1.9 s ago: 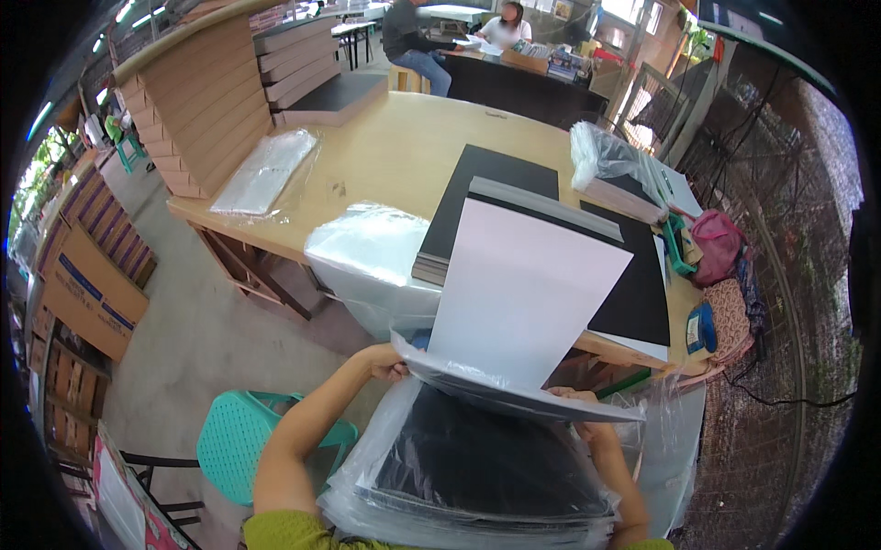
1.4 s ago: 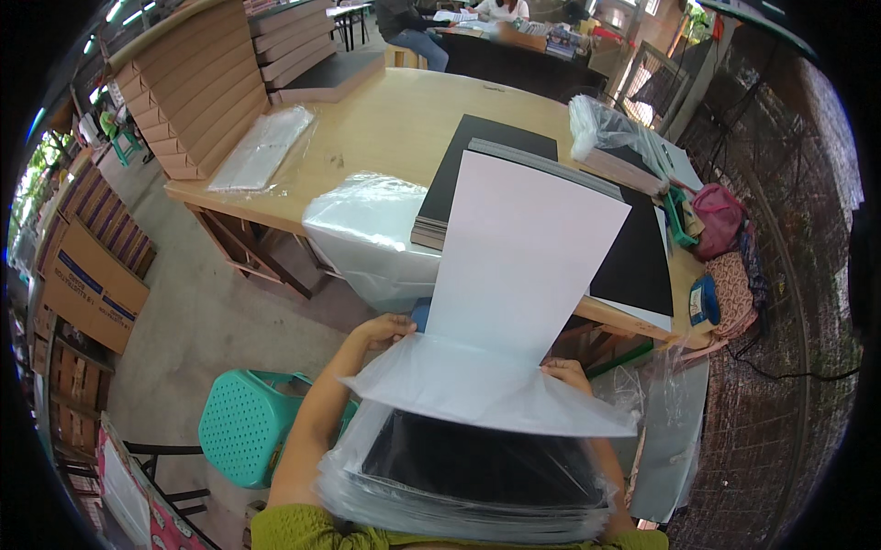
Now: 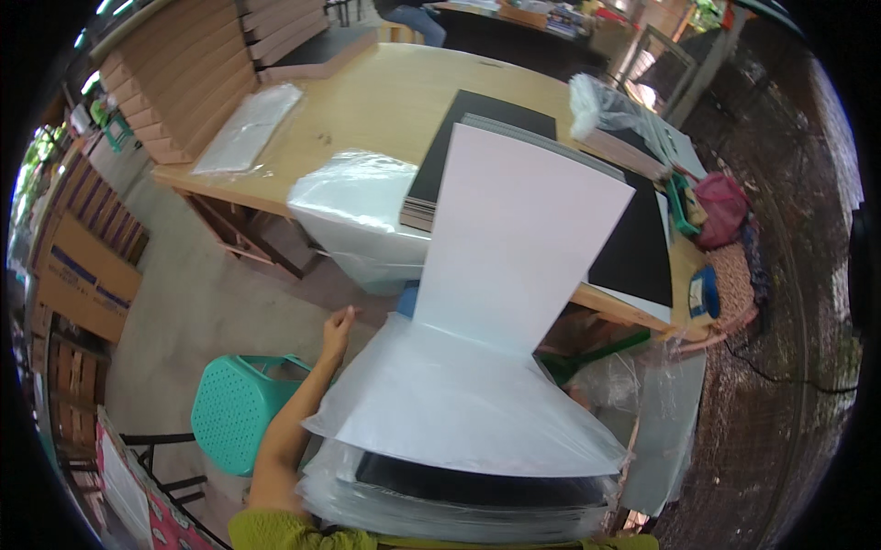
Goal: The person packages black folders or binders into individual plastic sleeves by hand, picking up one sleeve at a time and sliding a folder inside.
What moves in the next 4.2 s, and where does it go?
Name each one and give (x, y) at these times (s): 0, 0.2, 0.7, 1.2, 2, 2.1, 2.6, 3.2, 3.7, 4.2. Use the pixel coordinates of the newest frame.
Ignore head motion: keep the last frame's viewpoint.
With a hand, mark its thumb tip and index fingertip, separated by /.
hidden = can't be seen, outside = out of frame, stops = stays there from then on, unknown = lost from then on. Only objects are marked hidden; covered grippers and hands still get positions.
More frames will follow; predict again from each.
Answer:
black folder with white back: (465, 406) (463, 405) (468, 377) stops
clear plastic sleeve: (465, 410) (464, 409) (467, 383) stops
clear plastic sleeve: hidden hidden (361, 214) (352, 201) (349, 199) (351, 201) (374, 234) (454, 317) (484, 250) (532, 191)
left hand: (353, 307)/(360, 310) (317, 236)/(316, 231) (300, 203)/(296, 202) (318, 197)/(311, 196) (337, 182)/(318, 153) (337, 179)/(318, 154) (359, 244)/(378, 263) (386, 304)/(407, 304) (338, 155)/(398, 129) (439, 160)/(452, 138)
right hand: (574, 378)/(562, 376) (561, 356)/(545, 355) (626, 320)/(628, 319) (360, 180)/(355, 162) (359, 159)/(356, 156) (360, 166)/(357, 165) (353, 207)/(358, 210) (616, 263)/(587, 283) (617, 330)/(603, 335) (637, 215)/(632, 209)

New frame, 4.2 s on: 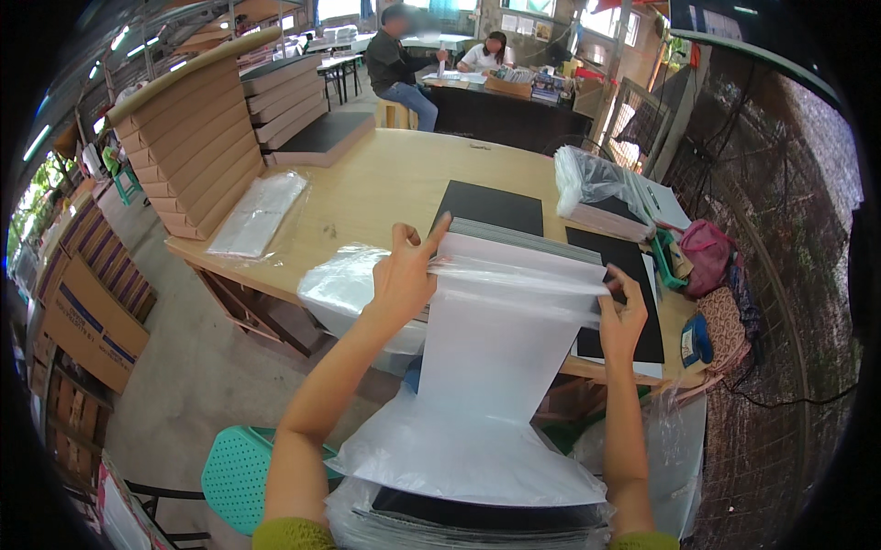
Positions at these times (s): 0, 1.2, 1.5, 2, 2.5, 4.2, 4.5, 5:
stack of sleeved black folders: (471, 522) (471, 522) (471, 522) (471, 522) (471, 522) (485, 502) (505, 422) (454, 534)
black folder with white back: (498, 337) (473, 467) (475, 474) (469, 473) (463, 477) (499, 433) (512, 398) (461, 477)
clear plastic sleeve: (516, 286) (469, 471) (473, 477) (469, 475) (463, 481) (501, 433) (519, 401) (461, 482)
left hand: (434, 265)/(444, 244) (417, 385)/(413, 394) (425, 395)/(420, 402) (413, 381)/(411, 389) (411, 384)/(406, 391) (381, 473)/(395, 441) (432, 428)/(406, 370) (417, 423)/(415, 404)
right hand: (615, 292)/(610, 288) (544, 427)/(541, 425) (543, 421)/(542, 419) (541, 422)/(537, 418) (536, 422)/(532, 418) (554, 459)/(564, 432) (564, 434)/(552, 425) (513, 442)/(509, 434)

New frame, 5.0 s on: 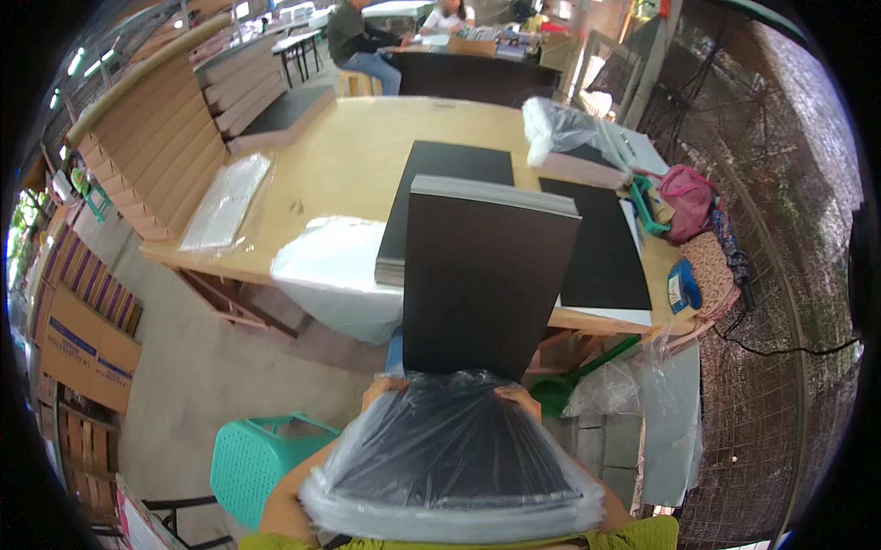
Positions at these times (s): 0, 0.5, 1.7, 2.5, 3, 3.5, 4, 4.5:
black folder with white back: (454, 443) (438, 434) stops
clear plastic sleeve: (454, 448) (437, 439) stops
black folder with white back: (482, 286) (482, 286) (482, 286) (482, 286) (482, 286) (482, 286) (478, 298) (477, 345)
clear plastic sleeve: hidden hidden (294, 266) (254, 316) (409, 345) (463, 362) (471, 231) (460, 303)
left hand: (409, 391)/(405, 371) (313, 320)/(303, 308) (312, 267)/(302, 242) (279, 332)/(307, 337) (346, 336)/(363, 365) (399, 358)/(406, 359) (404, 237)/(418, 199) (414, 280)/(411, 295)
right hand: (508, 402)/(503, 394) (604, 391)/(606, 383) (333, 241)/(328, 225) (482, 366)/(450, 389) (570, 329)/(552, 349) (561, 347)/(555, 343) (598, 249)/(592, 220) (605, 293)/(595, 297)

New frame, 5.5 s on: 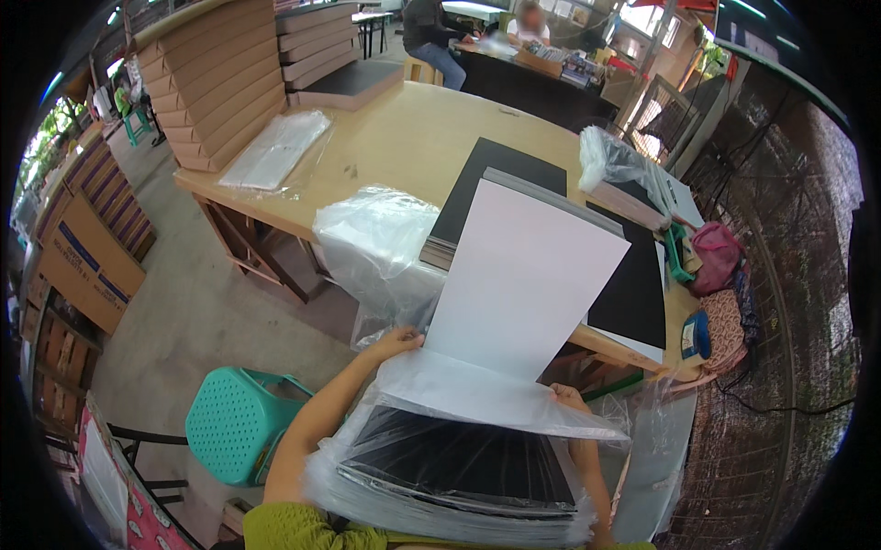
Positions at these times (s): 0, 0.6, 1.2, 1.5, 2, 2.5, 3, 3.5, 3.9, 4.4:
black folder with white back: (485, 396) (486, 405) (473, 427) (472, 413) stops
clear plastic sleeve: (482, 399) (486, 410) (471, 431) (470, 418) stops
clear plastic sleeve: hidden hidden hidden hidden (382, 241) (374, 237) (375, 247) (379, 249) (387, 298) (476, 334)
left hand: (425, 341)/(421, 343) (415, 330)/(414, 322) (418, 348)/(428, 362) (371, 321)/(369, 323) (337, 236)/(332, 227) (346, 224)/(336, 204) (360, 221)/(345, 201) (368, 224)/(361, 207) (383, 297)/(384, 318) (379, 281)/(421, 298)
right hand: (551, 395)/(546, 398) (537, 404)/(536, 392) (539, 401)/(523, 398) (561, 407)/(547, 403) (561, 434)/(566, 438) (426, 241)/(421, 221) (382, 206)/(379, 205) (381, 213)/(380, 206) (392, 280)/(390, 288) (627, 328)/(616, 333)

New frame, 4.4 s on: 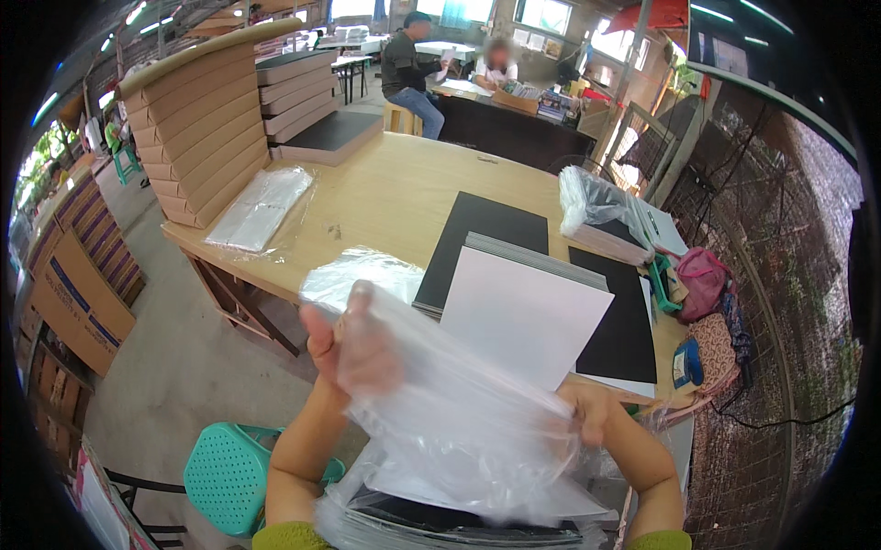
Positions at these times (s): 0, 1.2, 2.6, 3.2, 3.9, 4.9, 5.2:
stack of sleeved black folders: (454, 525) (454, 525) (454, 525) (454, 525) outside (455, 515) (455, 515)
black folder with white back: (516, 323) (503, 353) (455, 481) (446, 485) (451, 490) (467, 472) (467, 472)
clear plastic sleeve: (461, 410) (537, 300) (455, 485) (444, 489) (448, 495) (464, 476) (464, 476)
left hand: (364, 370)/(406, 383) (454, 273)/(458, 257) (412, 395)/(405, 404) (399, 377)/(386, 378) (392, 406)/(417, 418) (309, 301)/(305, 300) (328, 296)/(317, 284)
right hand: (612, 384)/(600, 390) (618, 318)/(619, 308) (528, 442)/(525, 436) (522, 438)/(520, 435) (544, 437)/(531, 439) (523, 375)/(528, 364) (384, 300)/(378, 286)

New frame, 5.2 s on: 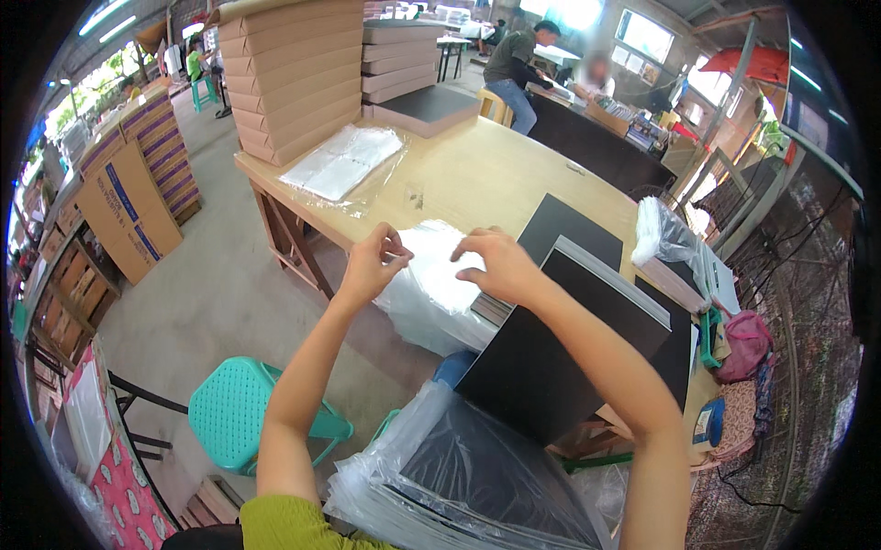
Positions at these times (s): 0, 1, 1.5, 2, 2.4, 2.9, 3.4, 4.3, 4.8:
black folder with white back: (564, 351) (564, 351) (564, 351) (564, 351) (564, 351) (564, 351) (563, 365) (546, 410) (518, 436)
clear plastic sleeve: (434, 282) (430, 287) (443, 377) (575, 459) (554, 387) (600, 329) (599, 322) (574, 368) (516, 433)
left hand: (405, 261)/(396, 247) (432, 257)/(436, 250) (340, 275)/(403, 286) (473, 401)/(499, 426) (451, 269)/(536, 282) (533, 281)/(549, 254) (531, 275)/(568, 246) (501, 313)/(503, 319) (454, 383)/(445, 388)
right hand: (464, 279)/(461, 264) (454, 238)/(452, 231) (583, 454)/(561, 458) (639, 438)/(625, 437) (623, 468)/(613, 462) (666, 363)/(669, 355) (666, 360)/(674, 328) (645, 400)/(629, 398) (575, 461)/(566, 461)

